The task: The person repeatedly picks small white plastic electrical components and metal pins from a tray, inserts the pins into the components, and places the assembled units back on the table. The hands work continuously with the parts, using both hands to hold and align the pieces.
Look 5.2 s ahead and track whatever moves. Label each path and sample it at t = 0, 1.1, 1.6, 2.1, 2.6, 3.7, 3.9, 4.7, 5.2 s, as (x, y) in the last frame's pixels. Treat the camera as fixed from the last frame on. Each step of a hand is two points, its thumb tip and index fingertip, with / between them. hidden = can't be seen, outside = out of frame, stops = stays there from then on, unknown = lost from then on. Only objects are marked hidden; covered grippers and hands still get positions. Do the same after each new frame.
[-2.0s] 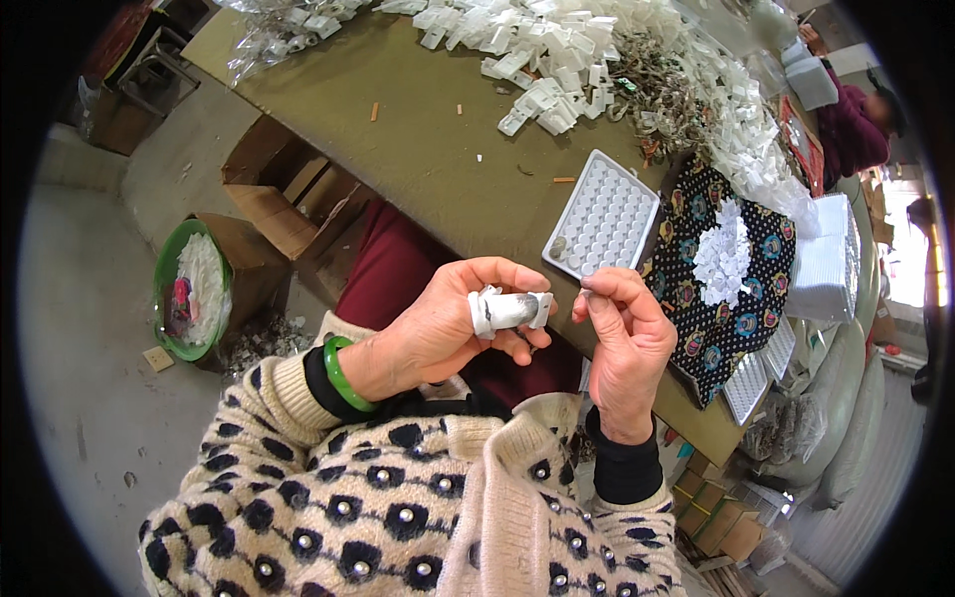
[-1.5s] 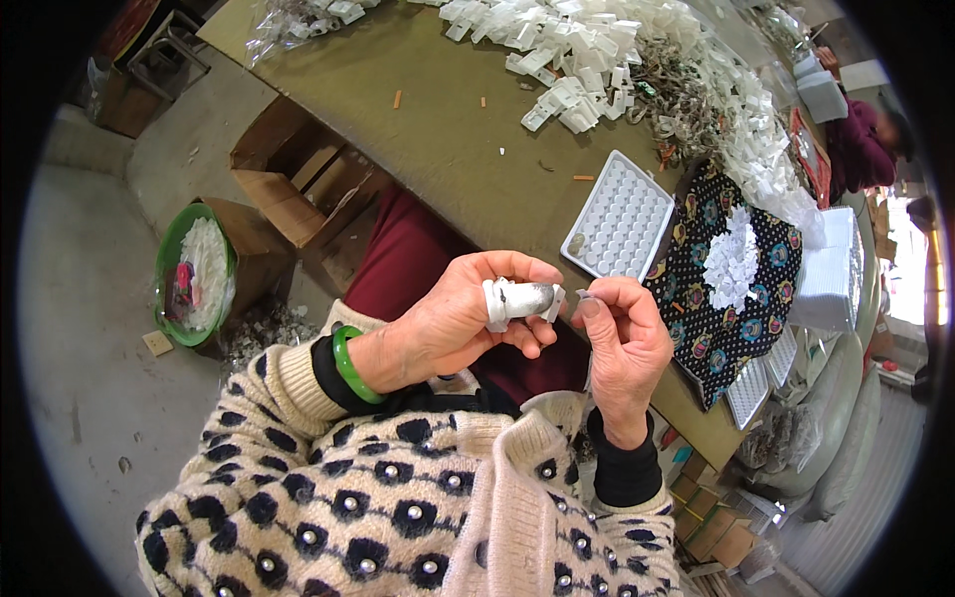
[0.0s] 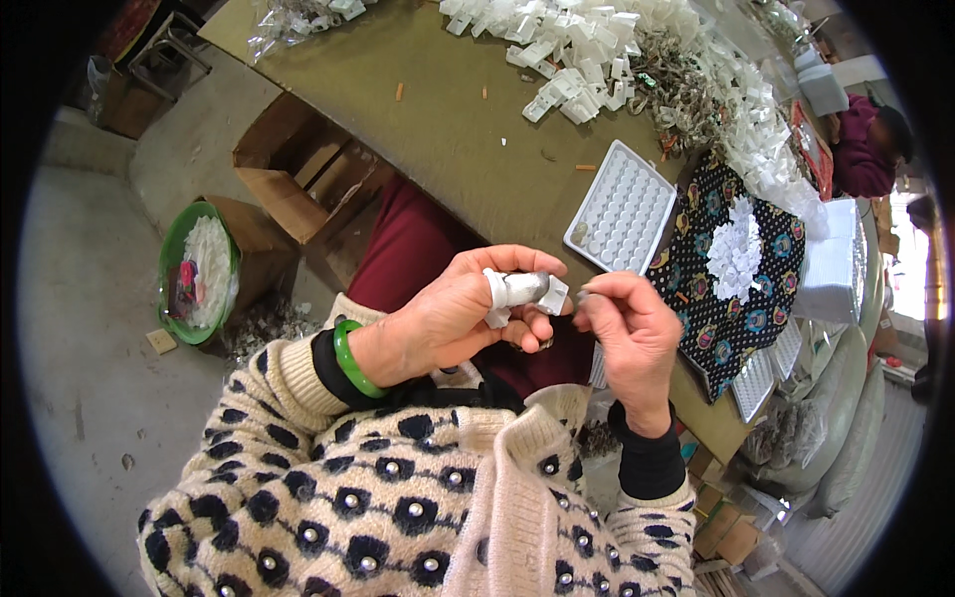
white plastic battery case: hidden hidden hidden (521, 145) (541, 175) (562, 120) (557, 125) (534, 119) (534, 116)
coiled wire with metal contact module: hidden hidden hidden hidden (717, 122) (612, 120) (586, 130) (555, 136) (508, 216)
left hand: (535, 271)/(555, 273) (465, 37)/(483, 17) (527, 118)/(536, 93) (521, 149)/(522, 131) (538, 203)/(544, 171) (568, 145)/(550, 111) (567, 142)/(554, 108) (538, 137)/(543, 127) (535, 130)/(547, 129)
right hand: (591, 298)/(589, 299) (691, 291)/(693, 288) (687, 280)/(693, 279) (675, 158)/(669, 137) (715, 120)/(718, 114) (642, 108)/(629, 120) (605, 123)/(592, 125) (594, 129)/(591, 119) (612, 105)/(614, 95)

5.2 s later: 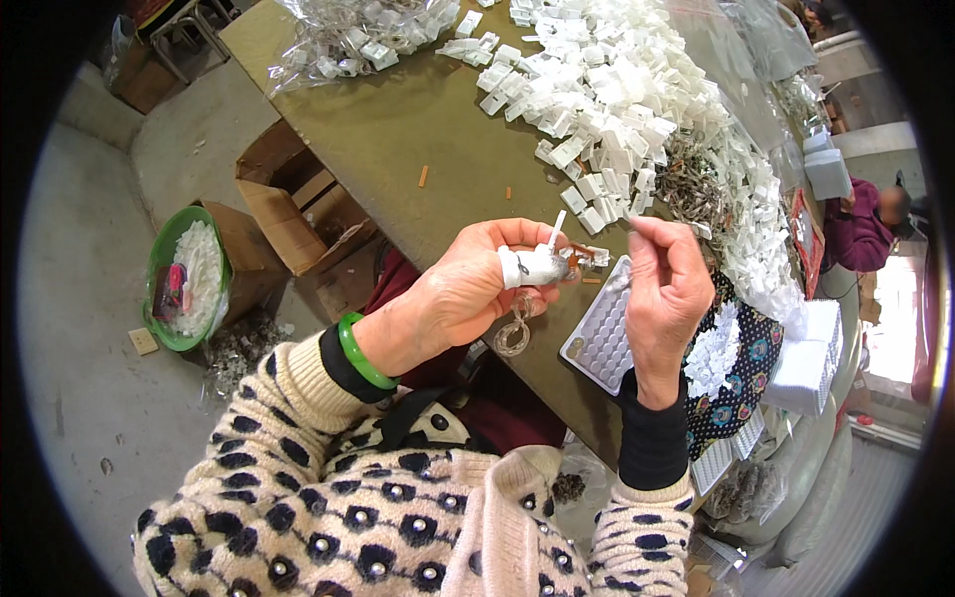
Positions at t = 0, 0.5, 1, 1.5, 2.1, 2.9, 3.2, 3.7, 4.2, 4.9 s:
white plastic battery case: (555, 233) (551, 215) (540, 248) (507, 262) (509, 300) (534, 313) (542, 334) (563, 336) (569, 345) (561, 337)
coiled wire with metal contact module: (515, 328) (534, 307) (574, 332) (561, 300) (555, 340) (567, 355) (570, 359) stops
left hand: (555, 252)/(564, 244) (555, 235)/(560, 225) (560, 275)/(535, 233) (529, 293)/(515, 261) (519, 323)/(524, 304) (538, 340)/(548, 319) (542, 350)/(562, 316) (541, 359)/(559, 326) (552, 375)/(562, 345) (555, 359)/(547, 339)
right hand: (630, 231)/(635, 220) (629, 239)/(627, 216) (580, 267)/(582, 262) (565, 310)/(570, 299) (558, 351)/(567, 338) (573, 367)/(581, 365) (573, 375)/(584, 369) (585, 379)/(592, 371) (572, 377)/(572, 370) (576, 378)/(586, 378)

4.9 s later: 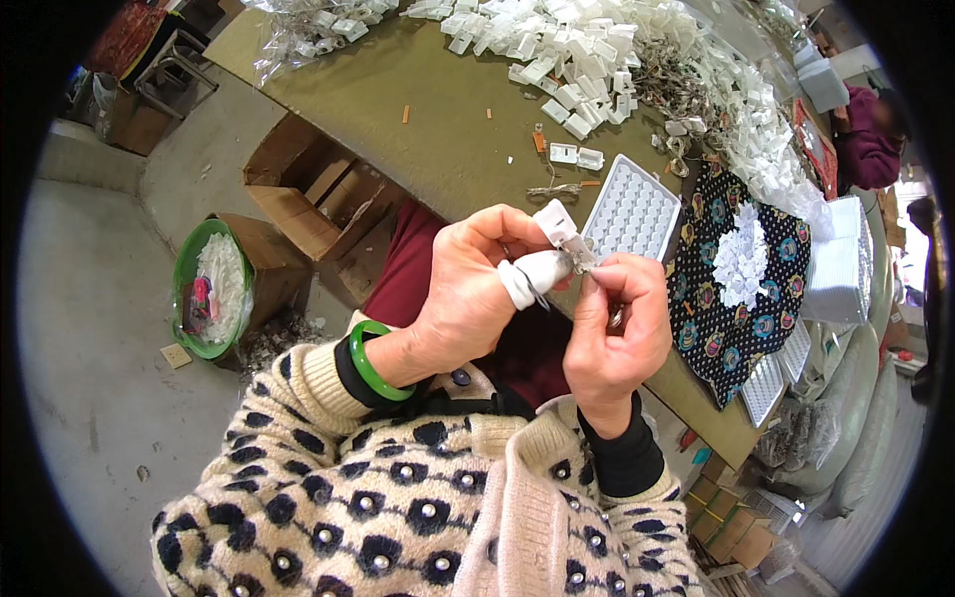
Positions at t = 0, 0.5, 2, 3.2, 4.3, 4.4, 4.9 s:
white plastic battery case: (563, 233) (548, 233) (534, 262) (582, 260) (548, 234) (547, 234) (532, 233)
coiled wire with metal contact module: (583, 260) (564, 264) (507, 334) (542, 332) (540, 297) (539, 300) (531, 300)
white dimpled plastic tray: (631, 213) (631, 213) (631, 213) (631, 213) (646, 210) (673, 205) (815, 423)
left hand: (561, 257)/(549, 238) (536, 245)/(543, 218) (538, 284)/(539, 267) (573, 286)/(577, 257) (543, 253)/(539, 241) (542, 253)/(538, 242) (522, 246)/(521, 229)
right hand: (591, 280)/(598, 272) (569, 276)/(578, 269) (613, 245)/(616, 240) (592, 272)/(593, 259) (626, 278)/(634, 274) (670, 282)/(681, 282) (805, 437)/(806, 439)

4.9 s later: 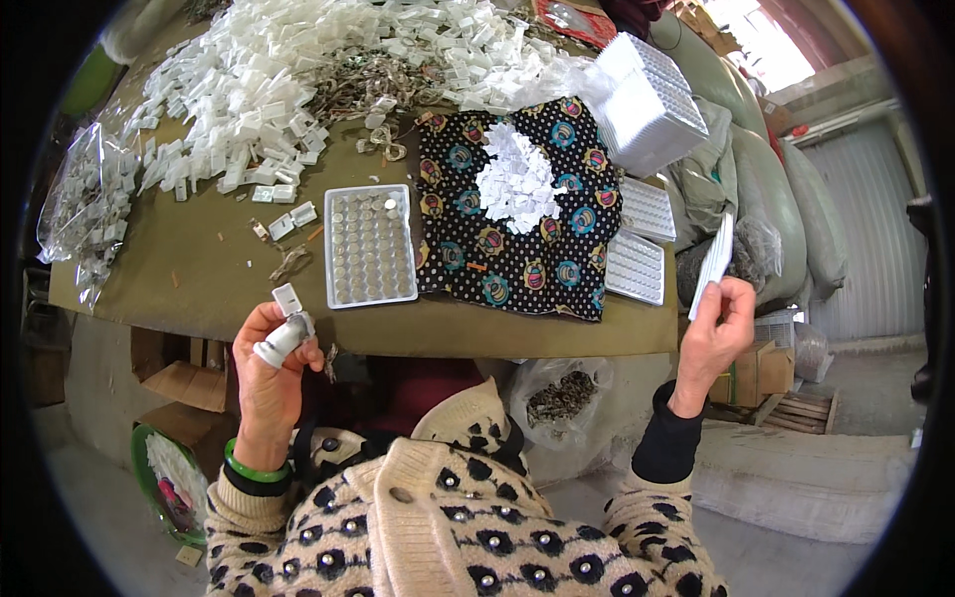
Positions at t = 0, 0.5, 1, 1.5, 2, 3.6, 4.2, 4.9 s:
white plastic battery case: (293, 309) (292, 309) (304, 308) (301, 278) (324, 261) (358, 322) (355, 347) (350, 338)
coiled wire with metal contact module: (328, 360) (328, 362) (329, 369) (320, 352) (340, 334) (359, 376) hidden hidden
white dimpled plastic tray: (712, 266) (650, 269) (634, 272) stops
left hand: (289, 325)/(286, 311) (289, 325)/(286, 314) (303, 326)/(306, 311) (295, 302)/(307, 280) (303, 288)/(323, 262) (323, 341)/(343, 322) (331, 343)/(344, 343) (329, 341)/(347, 335)
right hand: (710, 285)/(713, 287) (614, 244)/(620, 247) (590, 228)/(588, 234) (406, 210)/(405, 199) (349, 269)/(341, 257) (367, 301)/(365, 282) (344, 355)/(339, 326) (337, 348)/(339, 316)

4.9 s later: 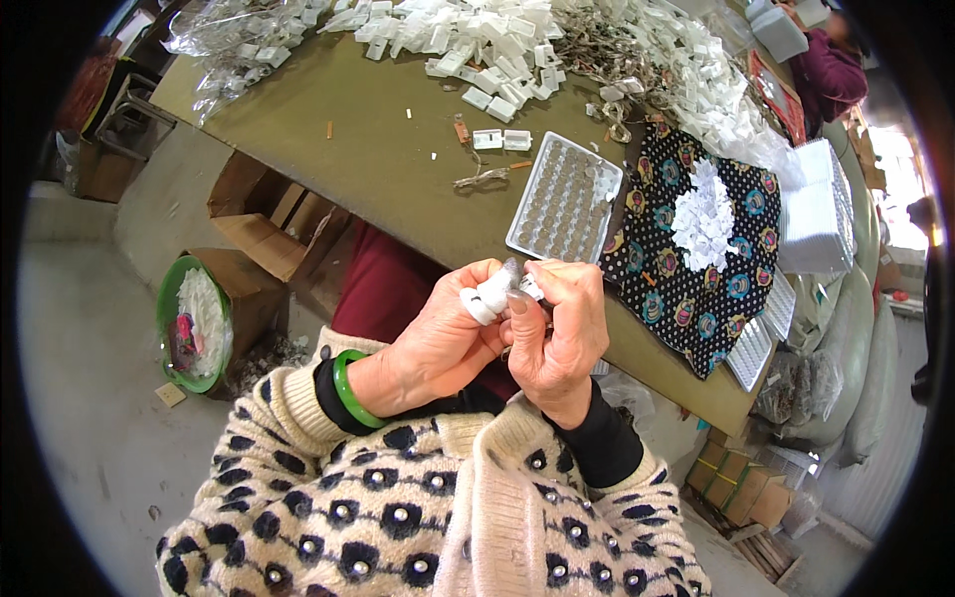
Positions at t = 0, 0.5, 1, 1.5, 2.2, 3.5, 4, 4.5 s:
white plastic battery case: (528, 287) (531, 287) (523, 281) (515, 274) (528, 293) (513, 284) (458, 233) (413, 234)
coiled wire with metal contact module: (482, 178) (482, 178) (482, 178) (482, 178) (482, 178) (482, 178) (499, 181) (520, 185)
left hand: (502, 278)/(517, 280) (513, 273)/(503, 278) (502, 273)/(503, 265) (500, 271)/(502, 247) (514, 282)/(530, 268) (498, 271)/(515, 260) (432, 215)/(463, 206) (407, 203)/(442, 191)
right hand: (512, 290)/(534, 261) (537, 296)/(522, 259) (539, 297)/(521, 266) (685, 261)/(688, 250) (632, 279)/(637, 280) (528, 276)/(526, 269) (480, 134)/(487, 126) (533, 138)/(518, 147)

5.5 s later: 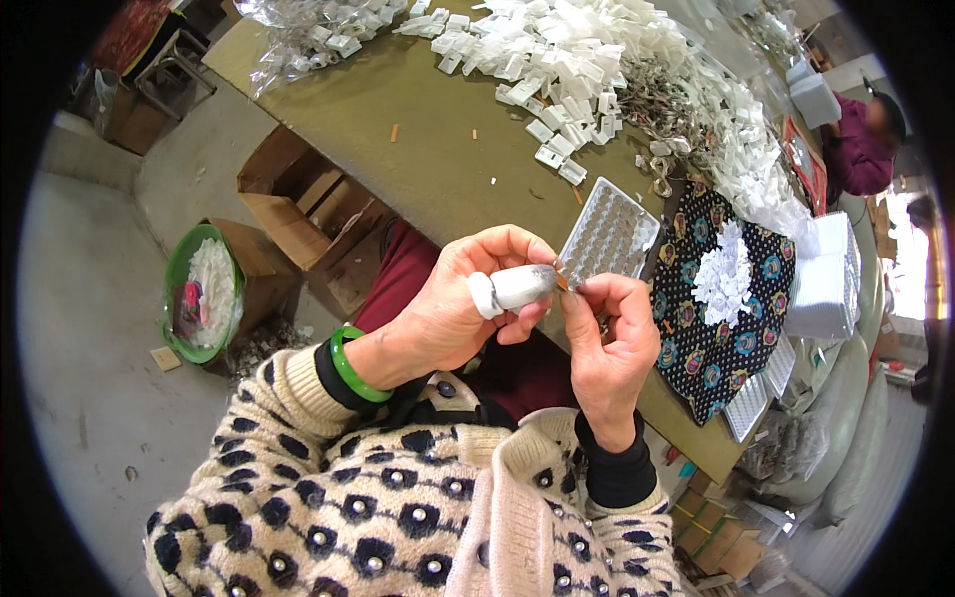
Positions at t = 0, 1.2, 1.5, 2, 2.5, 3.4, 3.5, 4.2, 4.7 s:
white plastic battery case: (561, 164) (561, 164) (562, 183) (562, 218) (580, 283) (579, 277) (579, 274) (567, 259) (572, 275)
coiled wire with metal contact module: (571, 284) (575, 302) (570, 304) (613, 258) (596, 268) (608, 285) (613, 284) (592, 286) (584, 295)
left hand: (536, 263)/(547, 263) (565, 275)/(566, 269) (552, 184)/(573, 170) (560, 223)/(557, 209) (569, 292)/(579, 269) (559, 286)/(575, 252) (559, 287)/(575, 253) (540, 283)/(559, 245) (554, 306)/(562, 266)
right hand: (563, 297)/(582, 286) (581, 316)/(588, 306) (586, 315)/(583, 304) (626, 263)/(623, 251) (603, 273)/(599, 265) (620, 294)/(623, 284) (620, 295)/(624, 285) (597, 299)/(606, 295) (593, 306)/(596, 299)

